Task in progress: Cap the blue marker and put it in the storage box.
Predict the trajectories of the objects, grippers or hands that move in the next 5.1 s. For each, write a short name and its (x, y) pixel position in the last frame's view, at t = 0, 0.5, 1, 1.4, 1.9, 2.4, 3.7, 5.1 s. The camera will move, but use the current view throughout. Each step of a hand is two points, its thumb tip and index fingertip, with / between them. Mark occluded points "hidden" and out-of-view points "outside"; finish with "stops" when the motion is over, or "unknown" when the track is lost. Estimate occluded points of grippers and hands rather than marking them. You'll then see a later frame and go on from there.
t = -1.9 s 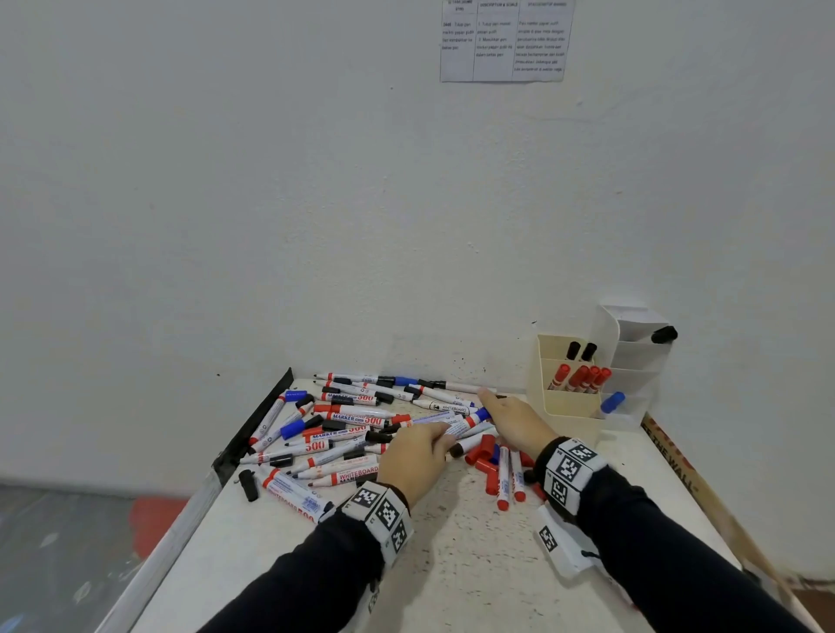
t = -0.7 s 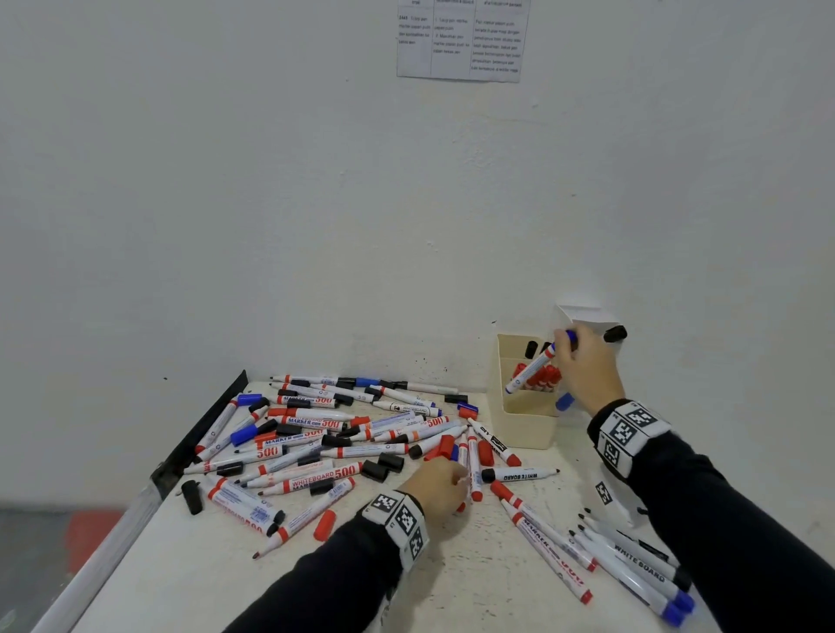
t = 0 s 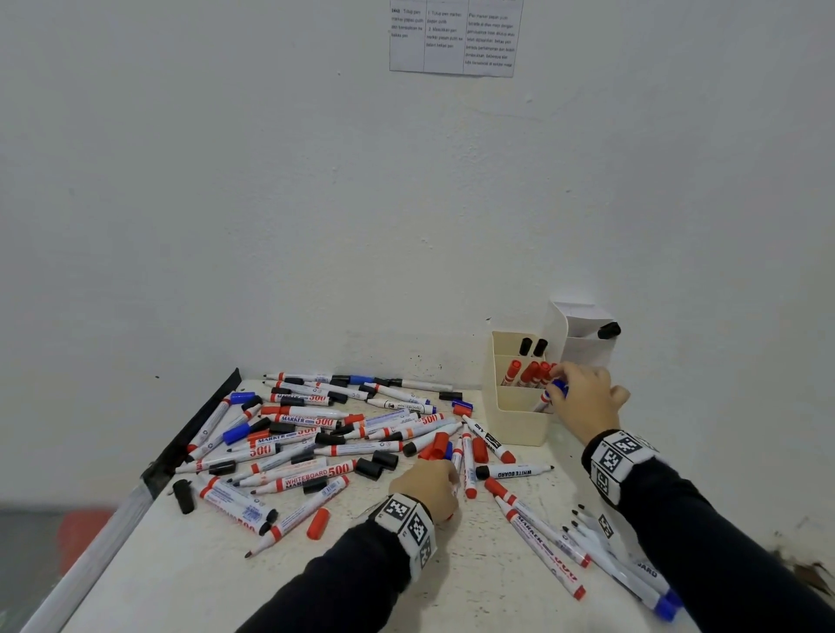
red whiteboard marker: (457, 465) (452, 470) (392, 432) (388, 455) (403, 470) (407, 475) (425, 466) (508, 352)
red marker cap: hidden hidden (424, 493) (435, 508) (448, 454) (432, 455) (436, 447) (507, 346)
red whiteboard marker: (299, 516) (299, 516) (299, 516) (299, 516) (299, 516) (299, 516) (299, 516) (313, 503)
left hand: (453, 495)/(457, 475) (447, 500)/(433, 478) (374, 459)/(376, 467) (388, 459)/(391, 466) (393, 481)/(400, 483) (394, 484)/(401, 474) (417, 459)/(430, 489) (302, 512)/(291, 501)
right hand: (554, 380)/(551, 375) (542, 387)/(547, 379) (429, 470)/(427, 465) (424, 491)/(428, 489) (457, 453)/(438, 446) (440, 453)/(423, 442) (431, 414)/(426, 451) (509, 346)/(512, 341)

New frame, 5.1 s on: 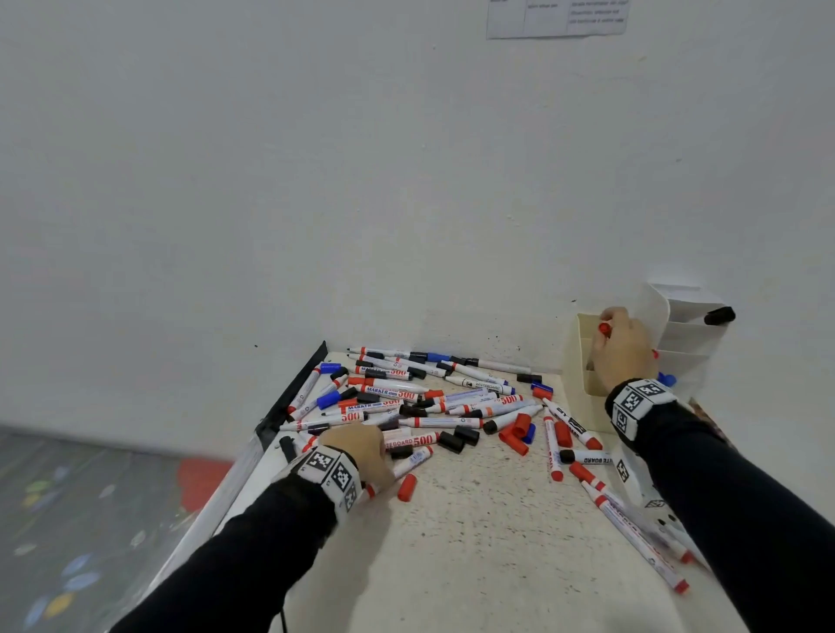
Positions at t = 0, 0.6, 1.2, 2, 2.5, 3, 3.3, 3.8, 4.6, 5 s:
red whiteboard marker: (604, 334) (603, 345) (603, 351) stops
red marker cap: (604, 328) (605, 340) (604, 346) stops
red whiteboard marker: (399, 469) (401, 458) (408, 391) (353, 477) (368, 463) (384, 449) (387, 448) (397, 448) (418, 441) (384, 456)
red marker cap: (407, 487) (407, 487) (407, 487) (407, 487) (408, 465) (419, 417) (414, 420) (418, 427) (432, 421) (409, 417)
left hand: (393, 475)/(381, 464) (402, 460)/(383, 453) (403, 375)/(397, 386) (339, 440)/(349, 464) (361, 448)/(365, 466) (386, 455)/(387, 455) (390, 457)/(387, 456) (406, 462)/(402, 448) (414, 424)/(421, 455) (400, 417)/(411, 447)
right hand: (602, 328)/(604, 323) (611, 347)/(611, 342) (604, 359)/(609, 347) (414, 482)/(402, 465) (406, 477)/(405, 466) (418, 418)/(413, 404) (416, 421)/(406, 410) (403, 406)/(414, 438) (428, 391)/(434, 423) (405, 389)/(415, 415)

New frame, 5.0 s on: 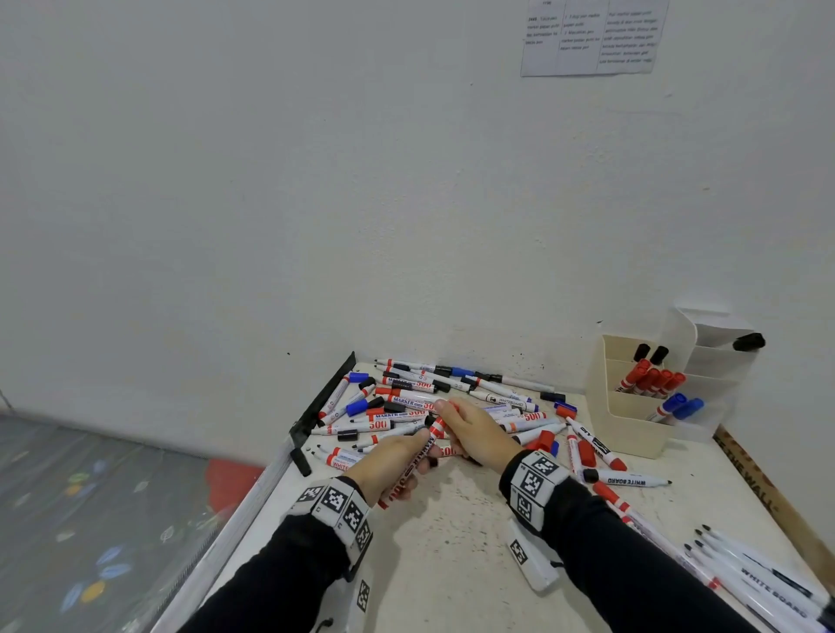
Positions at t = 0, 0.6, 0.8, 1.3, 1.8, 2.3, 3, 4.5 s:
red whiteboard marker: (412, 462) (612, 341) (625, 347) (642, 333) (622, 357) (628, 364) (635, 374) (635, 374)
red marker cap: (437, 426) (627, 317) (657, 326) (650, 319) (624, 352) (632, 357) (643, 364) (643, 364)
black marker cap: (301, 462) (309, 438) (311, 429) (317, 409) (438, 428) (451, 439) stops
left hand: (428, 425)/(439, 455) (325, 451)/(315, 448) (318, 452)/(304, 444) (333, 429)/(319, 412) (448, 437)/(445, 415) (461, 451)/(448, 426) (453, 450)/(449, 426) (459, 446)/(463, 431)
right hand: (434, 399)/(443, 424) (621, 317)/(621, 316) (651, 321)/(649, 323) (649, 322)/(649, 317) (624, 349)/(624, 352) (612, 380)/(624, 363) (518, 422)/(504, 422) (498, 374)/(492, 373)

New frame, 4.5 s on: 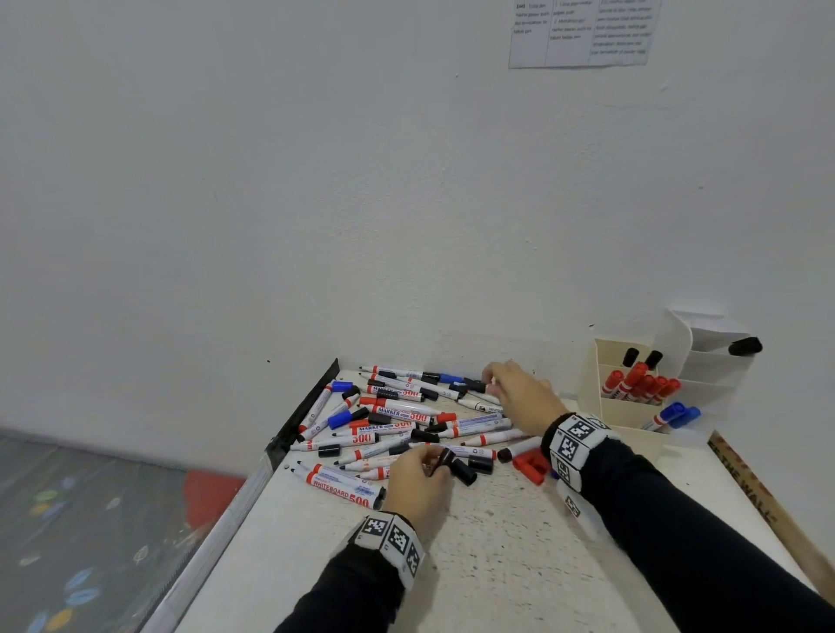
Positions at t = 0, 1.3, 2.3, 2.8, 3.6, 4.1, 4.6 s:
black marker cap: (444, 458) (460, 472) (453, 464) (581, 321) (672, 329) (712, 306) (776, 314)
black whiteboard marker: hidden (477, 463) (475, 457) (574, 353) (653, 348) (678, 333) (741, 326)
black whiteboard marker with red label: (347, 480) (347, 480) (347, 480) (347, 480) (363, 491) (380, 445) (458, 454)
left hand: (447, 462)/(452, 446) (452, 449)/(459, 480) (445, 443)/(452, 473) (325, 460)/(316, 460) (322, 453)/(315, 472) (364, 410)/(367, 426) (446, 428)/(441, 438)
right hand: (488, 384)/(482, 382) (464, 469)/(472, 474) (457, 462)/(453, 456) (570, 336)/(582, 309) (676, 337)/(675, 322) (695, 307)/(708, 303) (761, 312)/(773, 304)

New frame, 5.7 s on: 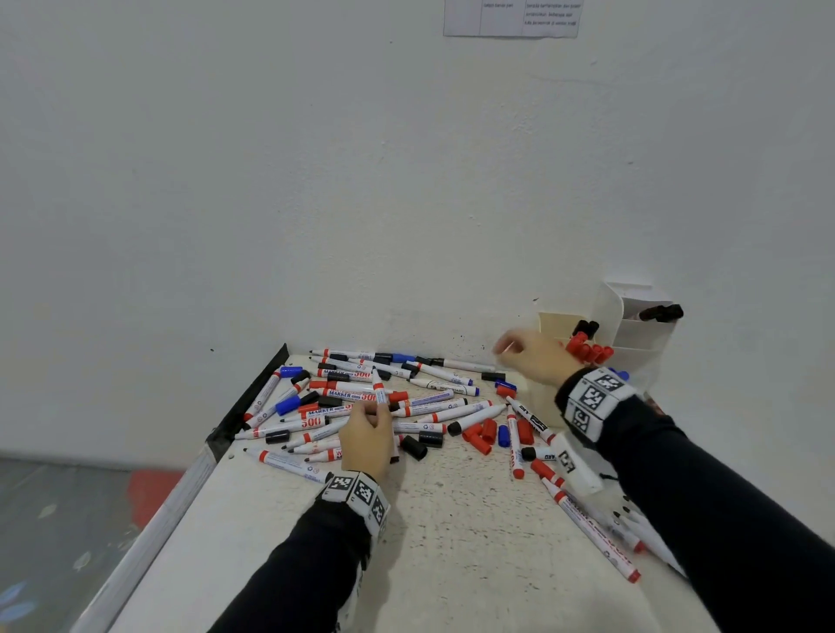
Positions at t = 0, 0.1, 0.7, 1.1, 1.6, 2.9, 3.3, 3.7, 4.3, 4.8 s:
black whiteboard marker with red label: (382, 405) (376, 402) (361, 410) (364, 409) (365, 404) (406, 405) (412, 408) (432, 425) (421, 411) (422, 405)
black marker cap: hidden hidden hidden hidden hidden (427, 379) (434, 381) (446, 384) (433, 389) (428, 388)
left hand: (382, 402)/(381, 405) (376, 401)/(374, 405) (362, 406)/(354, 408) (368, 406)/(364, 411) (369, 405)/(367, 410) (399, 409)/(398, 398) (410, 414)/(408, 397) (431, 427)/(445, 421) (428, 414)/(428, 421) (423, 406)/(438, 420)
right hand: (499, 354)/(492, 352) (464, 399)/(457, 397) (412, 419)/(409, 422) (399, 377)/(391, 371) (395, 383)/(396, 382) (426, 366)/(422, 362) (432, 366)/(432, 369) (431, 356)/(453, 388) (428, 368)/(441, 395) (424, 363)/(426, 388)

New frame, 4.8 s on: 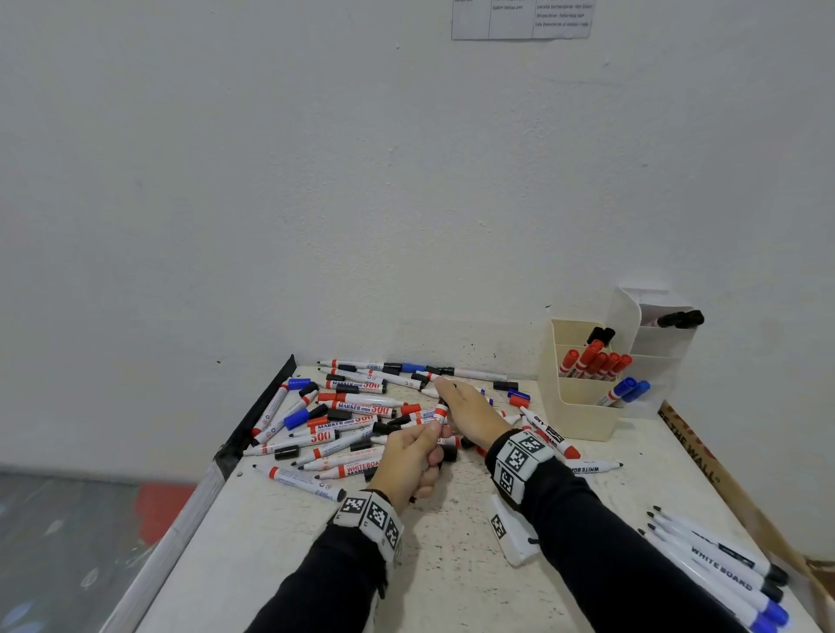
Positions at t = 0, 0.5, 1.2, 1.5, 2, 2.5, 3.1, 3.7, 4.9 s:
black whiteboard marker with red label: (437, 420) (426, 433) (451, 374) (528, 321) (588, 318) (571, 329) (572, 334) stops
black marker cap: (442, 402) (443, 398) (474, 340) (551, 298) (608, 295) (573, 323) (574, 329) stops
uncapped black marker with red label: (305, 483) (305, 483) (318, 488) (316, 470) (389, 442) (409, 443) (397, 443) (390, 439) (314, 419)
left hand: (437, 420)/(452, 434) (426, 414)/(442, 426) (293, 466)/(284, 472) (294, 449)/(285, 450) (387, 416)/(379, 395) (408, 422)/(408, 402) (394, 416)/(385, 398) (390, 414)/(378, 397) (316, 411)/(312, 394)
right hand: (436, 375)/(440, 402) (433, 373)/(446, 401) (471, 329)/(469, 336) (542, 296)/(542, 299) (602, 298)/(608, 295) (580, 335)/(569, 327) (550, 330)/(551, 325) (498, 445)/(489, 434) (421, 381)/(411, 373)

